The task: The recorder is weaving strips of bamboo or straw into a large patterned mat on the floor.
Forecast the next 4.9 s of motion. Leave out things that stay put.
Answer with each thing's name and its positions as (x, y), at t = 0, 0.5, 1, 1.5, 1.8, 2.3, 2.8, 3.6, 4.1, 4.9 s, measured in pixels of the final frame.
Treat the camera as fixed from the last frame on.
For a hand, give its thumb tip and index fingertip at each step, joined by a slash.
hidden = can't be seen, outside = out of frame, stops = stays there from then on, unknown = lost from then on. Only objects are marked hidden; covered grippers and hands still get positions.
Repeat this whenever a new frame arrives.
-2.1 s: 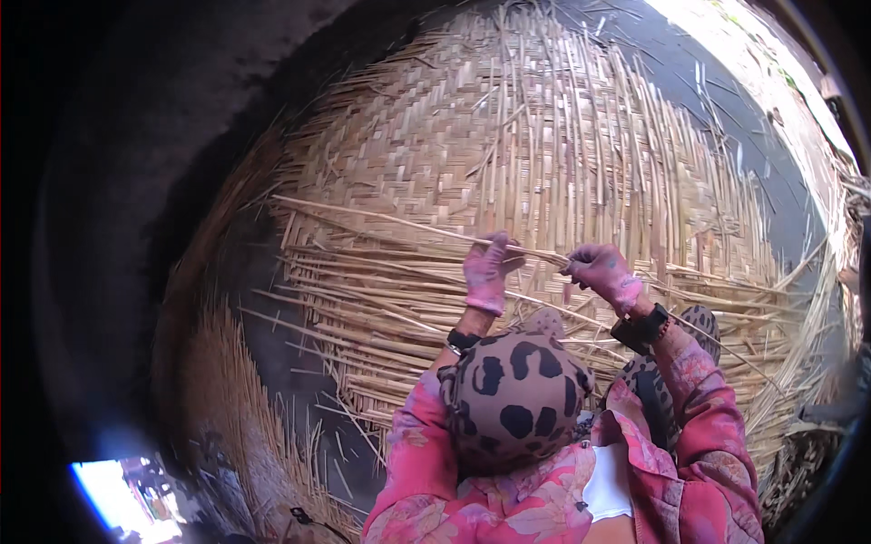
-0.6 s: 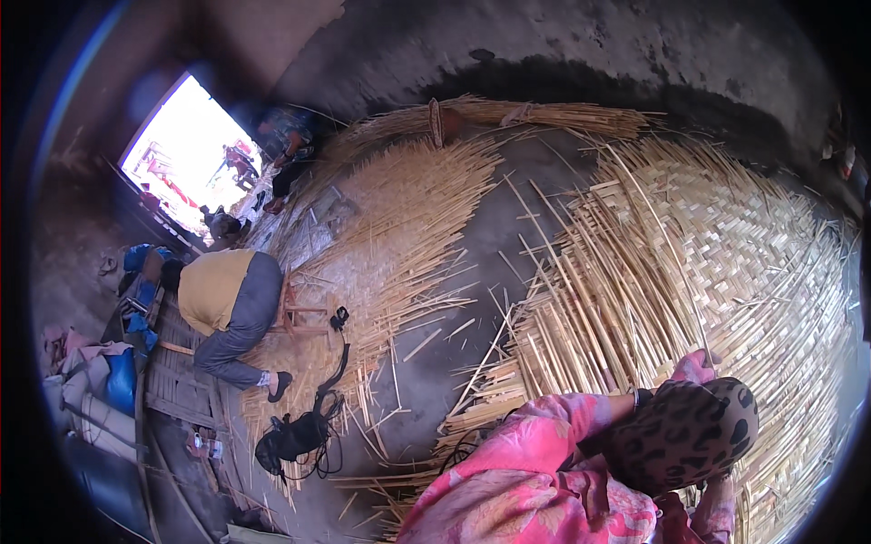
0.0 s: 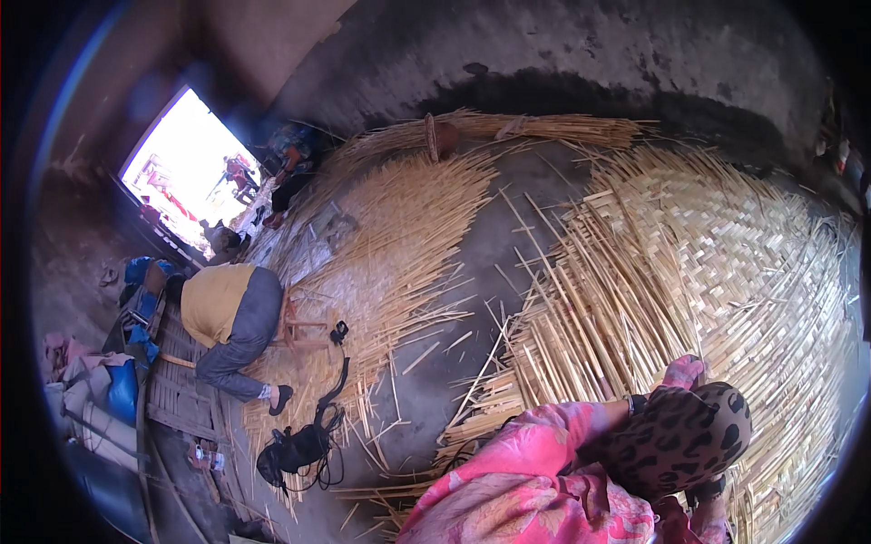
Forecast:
long pale reed strip: (674, 279) (690, 280) (674, 313) (690, 349) (693, 353) (739, 355) (736, 350) (695, 365) (779, 331) (801, 395)
small metal blade tool: hidden hidden hidden hidden hidden hidden hidden hidden (787, 397) (777, 422)
left hand: (685, 344)/(691, 334) (683, 344)/(688, 333) (682, 358)/(687, 347) (687, 354)/(692, 339) (689, 347)/(696, 337) (706, 395)/(701, 394) (702, 400)/(704, 397) (693, 343)/(692, 351) (724, 328)/(723, 330) (694, 381)/(695, 377)
right hand: (718, 400)/(713, 404) (715, 394)/(709, 400) (694, 389)/(686, 401) (693, 429)/(687, 432) (690, 430)/(684, 433) (720, 389)/(719, 389) (720, 382)/(713, 387) (704, 413)/(715, 404) (782, 400)/(782, 395) (778, 427)/(774, 422)

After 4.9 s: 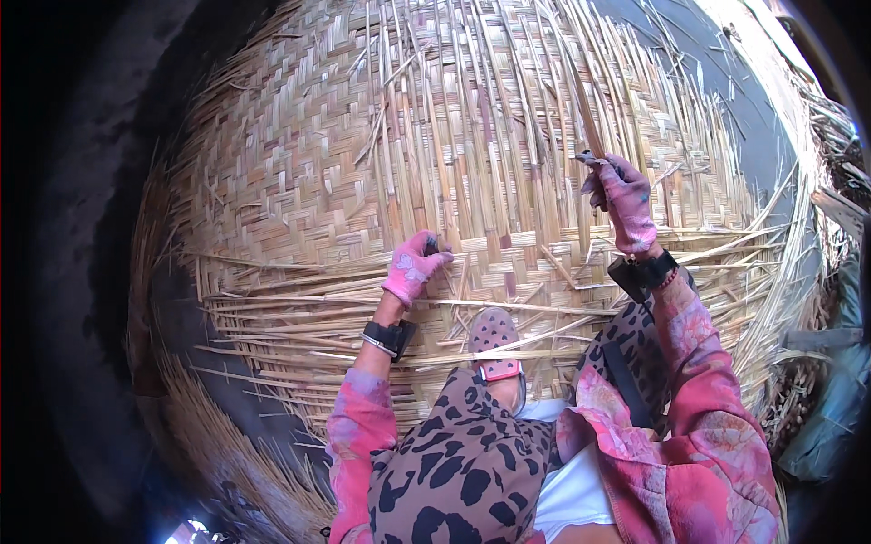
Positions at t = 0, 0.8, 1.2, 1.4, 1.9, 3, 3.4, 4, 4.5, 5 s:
long pale reed strip: (578, 95) (564, 103) (561, 98) (569, 98) (479, 97) (596, 129) (577, 127) (506, 118) (381, 221) (354, 243)
small metal blade tool: (585, 158) (578, 165) (571, 165) (569, 160) (507, 183) (565, 145) (546, 185) (526, 206) (529, 218) (550, 211)
left hand: (442, 253)/(437, 245) (445, 230)/(432, 225) (453, 219)/(452, 205) (461, 213)/(453, 204) (460, 198)/(458, 199) (530, 202)/(520, 202) (502, 190)/(495, 192) (449, 160)/(453, 146) (368, 219)/(396, 213) (413, 222)/(413, 214)
right hand: (595, 163)/(581, 161) (587, 167)/(571, 162) (581, 168)/(566, 164) (581, 165)/(564, 161) (516, 174)/(509, 171) (553, 153)/(541, 151) (550, 182)/(539, 174) (526, 209)/(526, 204) (531, 216)/(535, 213) (548, 212)/(555, 211)

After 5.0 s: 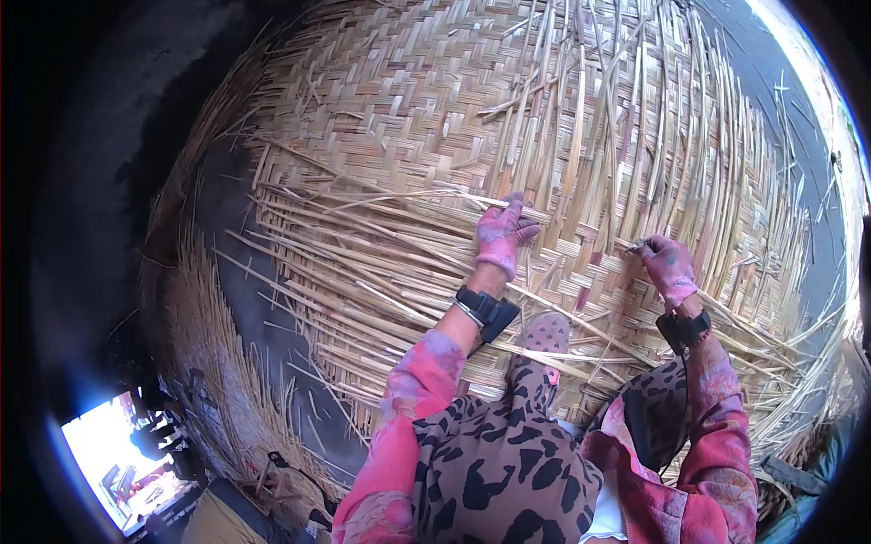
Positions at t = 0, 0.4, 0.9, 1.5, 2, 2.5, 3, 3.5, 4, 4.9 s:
long pale reed strip: (442, 194) (381, 171) (431, 172) (402, 207) (426, 198) (408, 223) (392, 209) (383, 173) (570, 105) (546, 127)
small metal blade tool: (636, 246) (637, 245) (643, 246) (616, 253) (620, 250) (612, 261) (618, 261) (519, 209) (528, 206) (518, 221)
left hand: (510, 200)/(511, 192) (363, 156)/(367, 160) (419, 152)/(436, 159) (501, 207)/(499, 199) (513, 204)/(515, 201) (512, 215)/(516, 212) (513, 217)/(513, 215) (492, 204)/(490, 183) (511, 184)/(501, 176) (406, 169)/(402, 150)
right hand: (634, 247)/(639, 248) (639, 244)/(644, 247) (634, 247)/(637, 246) (614, 247)/(623, 246) (620, 249)/(623, 247) (613, 255)/(620, 253) (620, 255)/(625, 251) (519, 218)/(520, 213) (534, 198)/(530, 207) (524, 250)/(517, 221)

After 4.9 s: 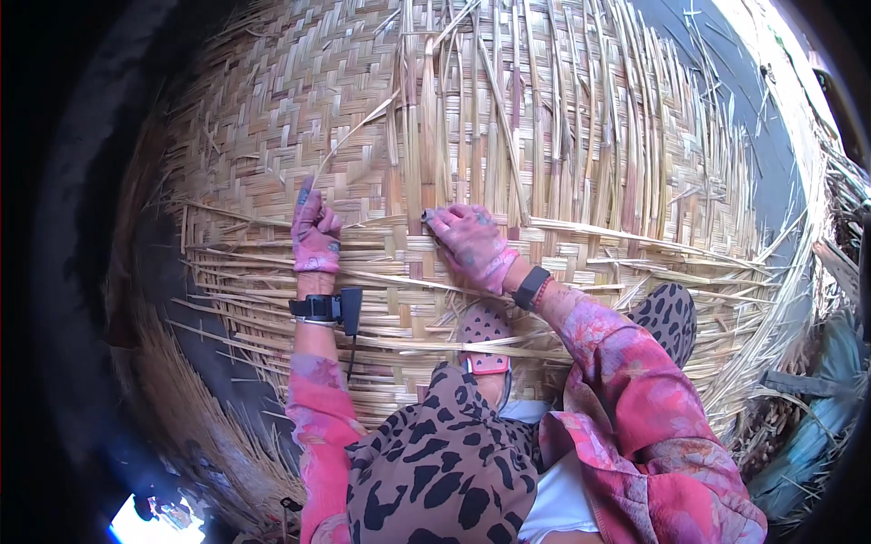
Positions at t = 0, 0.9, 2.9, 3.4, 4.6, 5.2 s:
long pale reed strip: (430, 116) (474, 115) hidden hidden hidden hidden
small metal blade tool: (427, 218) (514, 180) (557, 192) hidden (582, 233) (618, 211)
left hand: (305, 199)/(298, 181) (454, 201)/(458, 197) (539, 211)/(517, 222) (542, 206)/(532, 207) (537, 247)/(546, 210) (599, 221)/(583, 219)
right hand: (441, 244)/(426, 218) (512, 176)/(515, 177) (555, 187)/(556, 177) (575, 195)/(568, 188) (586, 232)/(591, 228) (617, 214)/(618, 211)

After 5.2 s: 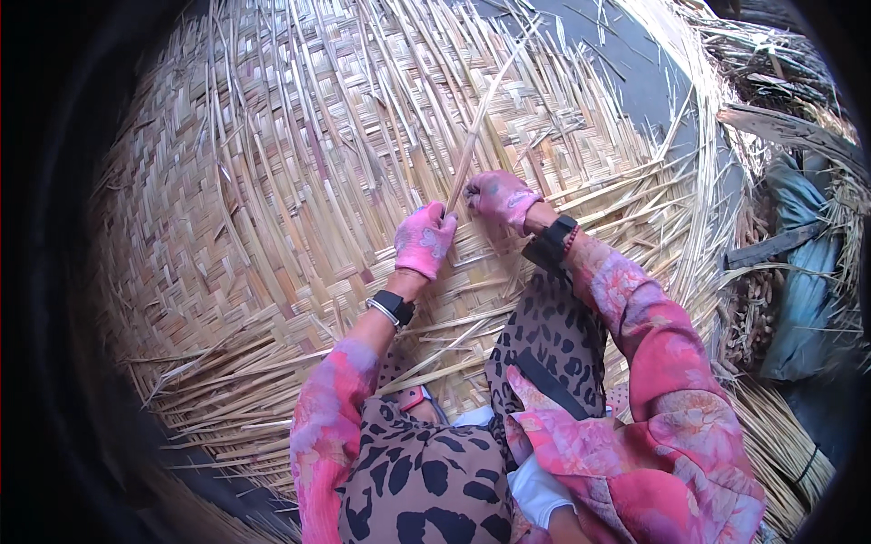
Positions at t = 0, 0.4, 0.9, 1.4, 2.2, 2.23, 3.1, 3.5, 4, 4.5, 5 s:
long pale reed strip: hidden hidden hidden hidden hidden hidden hidden hidden (286, 376) (193, 348) (226, 365)
small metal blade tool: (470, 194) (471, 202) (474, 211) (476, 219) hidden hidden hidden hidden hidden hidden hidden
left hand: (450, 216)/(433, 222) (445, 224)/(428, 234) (447, 214)/(445, 212) (448, 251)/(440, 216) (337, 311)/(332, 288) (334, 312)/(329, 291) (312, 332)/(305, 317) (310, 330)/(301, 312) (218, 339)/(262, 290) (178, 415)/(177, 395) (245, 343)/(249, 328)
right hand: (470, 198)/(470, 194) (443, 184)/(450, 178) (472, 202)/(467, 189) (489, 218)/(489, 210) (663, 295)/(663, 293) (657, 308)/(659, 307) (670, 318)/(665, 318) (679, 298)/(675, 295) (506, 357)/(467, 366) (485, 141)/(465, 126) (349, 239)/(337, 241)

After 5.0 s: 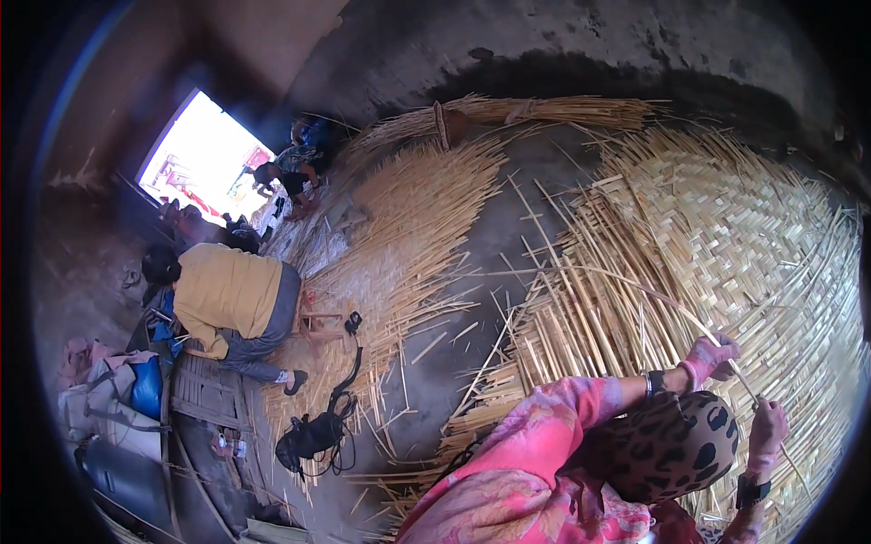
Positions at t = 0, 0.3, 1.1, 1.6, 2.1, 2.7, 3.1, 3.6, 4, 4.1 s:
long pale reed strip: (687, 316) (690, 318) (698, 327) (728, 367) (737, 373) (766, 412) (754, 427) (735, 452) (754, 450) (780, 434)
small metal blade tool: hidden hidden hidden (737, 383) (747, 392) (757, 385) (755, 426) (766, 444) (774, 458) (775, 460)
left hand: (732, 347)/(731, 347) (735, 382)/(736, 376) (735, 369)/(732, 367) (728, 362)/(732, 354) (730, 340)/(730, 343) (708, 283)/(712, 289) (749, 367)/(750, 360) (729, 393)/(731, 398) (748, 406)/(753, 405) (752, 410)/(757, 407)
right hand: (756, 406)/(756, 399) (739, 402)/(739, 399) (740, 399)/(739, 400) (740, 383)/(738, 382) (752, 393)/(755, 396) (760, 386)/(764, 390) (753, 419)/(754, 422) (745, 456)/(745, 455) (758, 455)/(756, 464) (777, 462)/(775, 469)

